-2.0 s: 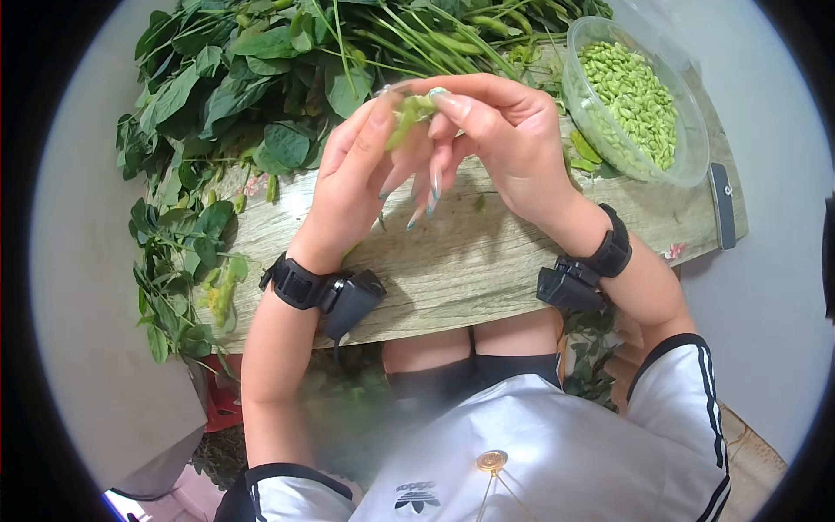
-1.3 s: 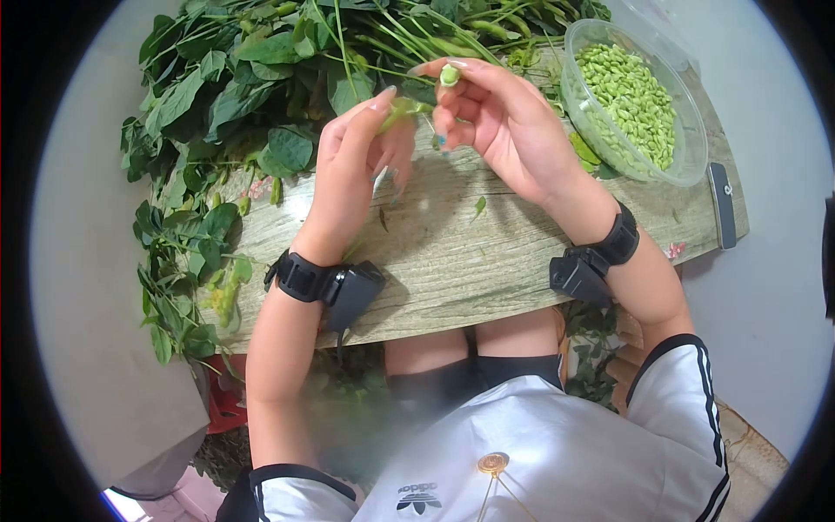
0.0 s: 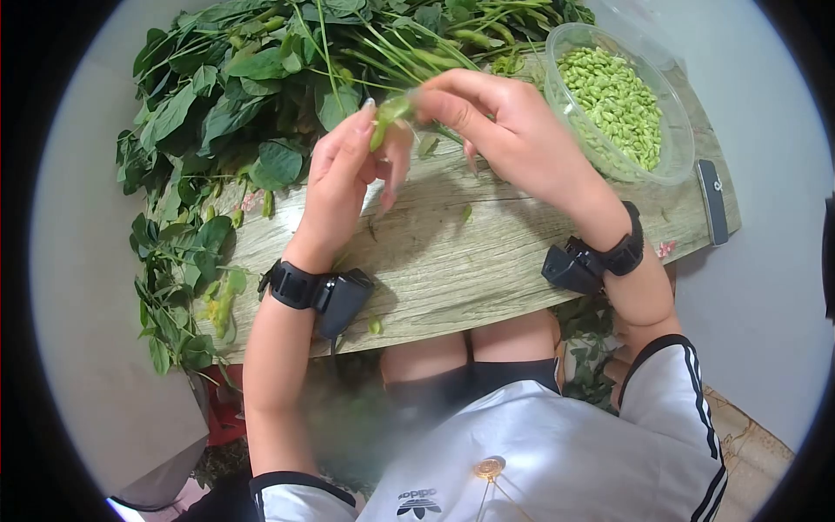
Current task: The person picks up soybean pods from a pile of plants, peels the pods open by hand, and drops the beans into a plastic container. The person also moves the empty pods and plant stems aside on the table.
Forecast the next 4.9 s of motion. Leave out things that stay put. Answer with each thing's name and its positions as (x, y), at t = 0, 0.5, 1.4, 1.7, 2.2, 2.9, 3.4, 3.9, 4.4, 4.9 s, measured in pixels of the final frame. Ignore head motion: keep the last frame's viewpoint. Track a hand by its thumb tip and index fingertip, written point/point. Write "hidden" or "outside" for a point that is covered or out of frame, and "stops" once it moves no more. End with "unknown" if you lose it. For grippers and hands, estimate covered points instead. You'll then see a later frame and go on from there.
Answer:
split green soybean pod: (388, 117) (391, 247) (389, 291) stops
green soybean pod: hidden hidden hidden hidden hidden hidden (437, 59) (423, 98) (425, 113) (410, 147)
left hand: (358, 109)/(397, 141) (290, 91)/(358, 124) (315, 94)/(365, 134) (315, 97)/(362, 135) (397, 138)/(413, 105) (419, 118)/(413, 46) (384, 80)/(372, 42) (371, 118)/(421, 122) (358, 121)/(386, 182) (385, 141)/(407, 168)
right hand: (427, 111)/(426, 106) (403, 239)/(426, 228) (400, 465)/(385, 477) (507, 324)/(507, 321) (457, 68)/(442, 46) (459, 48)/(453, 41) (480, 72)/(466, 45) (420, 129)/(393, 125) (432, 144)/(429, 118) (428, 172)/(431, 144)

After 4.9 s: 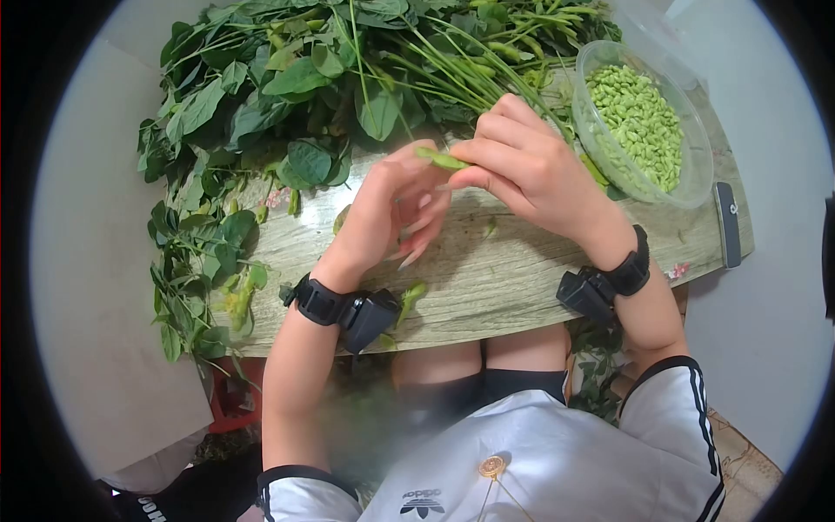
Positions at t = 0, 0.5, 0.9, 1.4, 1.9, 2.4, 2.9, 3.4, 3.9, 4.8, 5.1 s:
green soybean pod: (444, 159) (443, 161) (437, 169) (432, 169) (437, 161) (441, 165) (428, 183) (441, 196) (462, 214) stops
short soybean pod piece: hidden hidden hidden hidden hidden hidden (430, 133) (337, 114) (438, 171) (446, 156) (451, 150)
left hand: (419, 151)/(439, 179) (426, 158)/(439, 181) (421, 157)/(440, 183) (416, 155)/(430, 182) (412, 132)/(442, 175) (416, 136)/(441, 167) (420, 131)/(432, 162) (305, 108)/(371, 130) (411, 135)/(425, 219) (449, 157)/(468, 185) (448, 160)/(463, 179)
right hand: (461, 185)/(465, 157) (463, 191)/(460, 155) (471, 187)/(465, 169) (456, 188)/(468, 179) (444, 172)/(460, 170) (451, 142)/(457, 198) (434, 191)/(450, 183) (433, 209)/(456, 197) (446, 175)/(456, 180) (459, 132)/(466, 178) (466, 125)/(476, 174)

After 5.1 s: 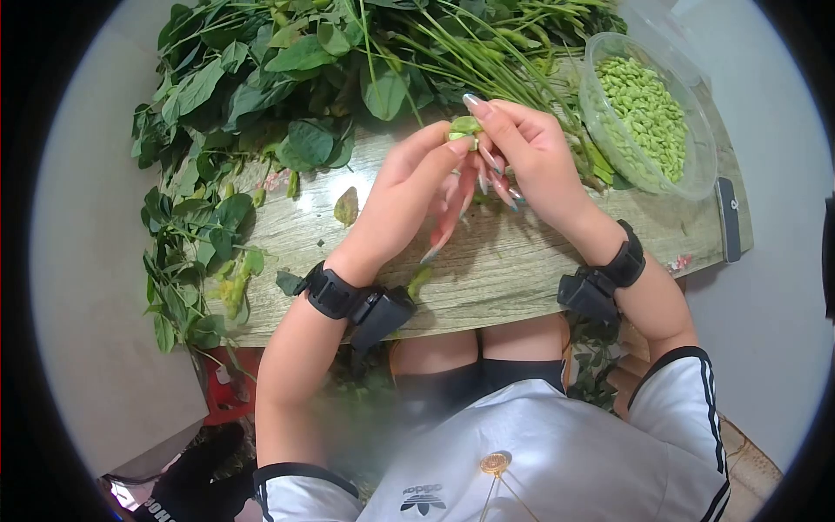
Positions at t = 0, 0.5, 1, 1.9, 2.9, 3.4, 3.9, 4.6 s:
green soybean pod: (472, 196) (472, 196) (472, 196) (472, 196) (472, 196) (472, 196) (473, 194) (460, 129)
short soybean pod piece: (463, 129) (462, 127) (467, 124) (470, 147) (420, 119) hidden hidden hidden
left hand: (460, 139)/(474, 160) (428, 136)/(441, 165) (427, 111)/(441, 162) (456, 137)/(471, 162) (399, 116)/(427, 143) (288, 89)/(329, 109) (337, 79)/(406, 96) (425, 108)/(439, 162)
right hand: (480, 104)/(488, 155) (475, 117)/(467, 136) (486, 120)/(466, 87) (444, 167)/(459, 152) (564, 57)/(513, 66) (678, 60)/(628, 25) (481, 203)/(468, 176) (472, 142)/(461, 93)

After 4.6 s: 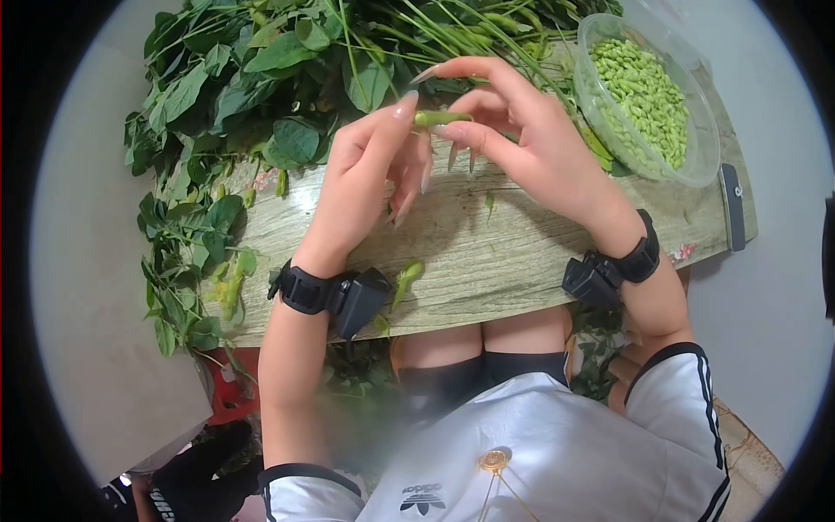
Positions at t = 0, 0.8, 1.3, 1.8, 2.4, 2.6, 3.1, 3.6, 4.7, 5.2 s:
green soybean pod: (440, 119) (454, 133) (491, 86) (467, 117) (451, 135) (444, 129) (450, 133) (449, 131) (431, 170) (447, 144)
left hand: (403, 99)/(422, 154) (429, 123)/(439, 159) (493, 215)/(473, 239) (438, 125)/(445, 140) (419, 106)/(435, 166) (416, 105)/(435, 162) (434, 128)/(445, 164) (433, 126)/(442, 151) (428, 124)/(419, 193) (427, 121)/(434, 187)
right hand: (454, 131)/(441, 81) (454, 109)/(441, 142) (499, 56)/(471, 112) (480, 79)/(487, 165) (436, 142)/(459, 159) (440, 141)/(449, 132) (458, 108)/(453, 169) (451, 110)/(460, 160) (433, 158)/(453, 178) (442, 152)/(461, 158)

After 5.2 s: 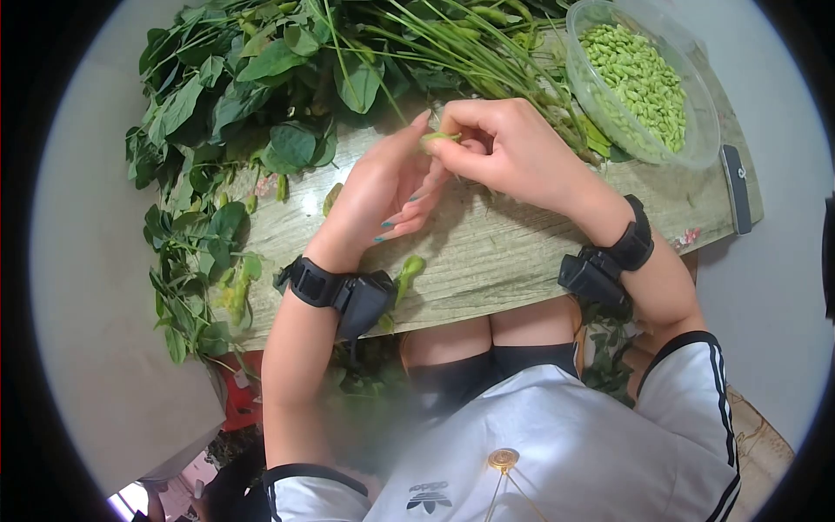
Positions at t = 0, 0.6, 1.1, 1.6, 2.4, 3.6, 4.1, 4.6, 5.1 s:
green soybean pod: (438, 138) (446, 87) (383, 136) hidden hidden hidden hidden hidden hidden
left hand: (418, 118)/(429, 182) (406, 107)/(425, 139) (263, 82)/(266, 141) outside/(591, 8) (317, 13)/(386, 9) (332, 24)/(367, 72) (335, 29)/(368, 83) (302, 28)/(347, 39) (338, 25)/(372, 12)
right hand: (434, 146)/(454, 152) (459, 77)/(462, 125) (414, 202)/(408, 176) (426, 211)/(411, 198) outside/(582, 11) (615, 20)/(549, 21) (585, 27)/(534, 35) (566, 28)/(527, 37) (572, 10)/(533, 34)

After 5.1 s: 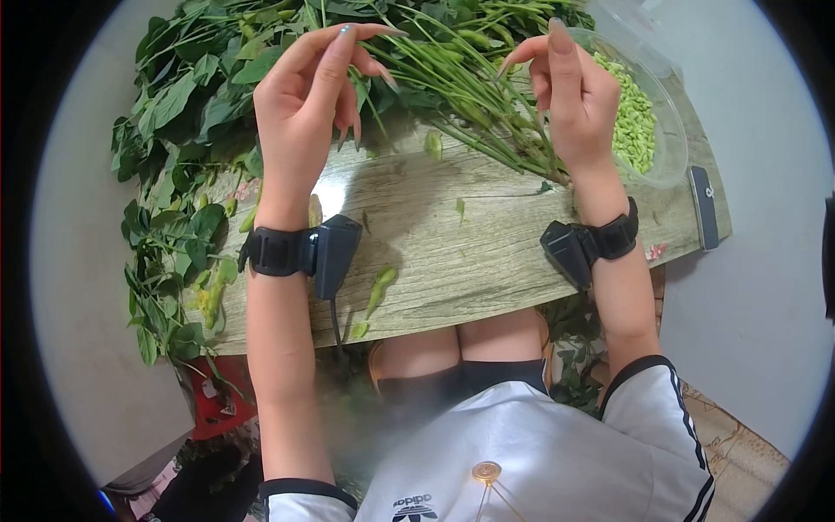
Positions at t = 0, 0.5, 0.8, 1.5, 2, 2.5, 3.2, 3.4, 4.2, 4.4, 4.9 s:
plump green soybean pod: hidden hidden hidden hidden (517, 70) (540, 58) (558, 90) (625, 113) (451, 93) (439, 113) (487, 80)
soybean plant stalk with pods: (457, 85) (457, 85) (457, 85) (457, 85) (480, 83) (473, 61) (470, 52) (449, 32) (420, 37) stops
left hand: (339, 39)/(370, 30) (338, 39)/(378, 23) (362, 49)/(384, 37) (394, 61)/(410, 47) (500, 76)/(518, 58) (489, 49)/(487, 37) (490, 42)/(493, 32) (468, 16)/(468, 7) (412, 84)/(429, 136) (394, 91)/(418, 126) (401, 135)/(405, 173)
right hand: (552, 41)/(514, 61) (555, 45)/(558, 46) (567, 88)/(553, 73) (535, 101)/(533, 95) (546, 82)/(523, 69) (558, 60)/(550, 50) (580, 115)/(573, 102) (630, 135)/(627, 117) (489, 87)/(473, 33) (467, 97)/(448, 56) (464, 97)/(451, 55)

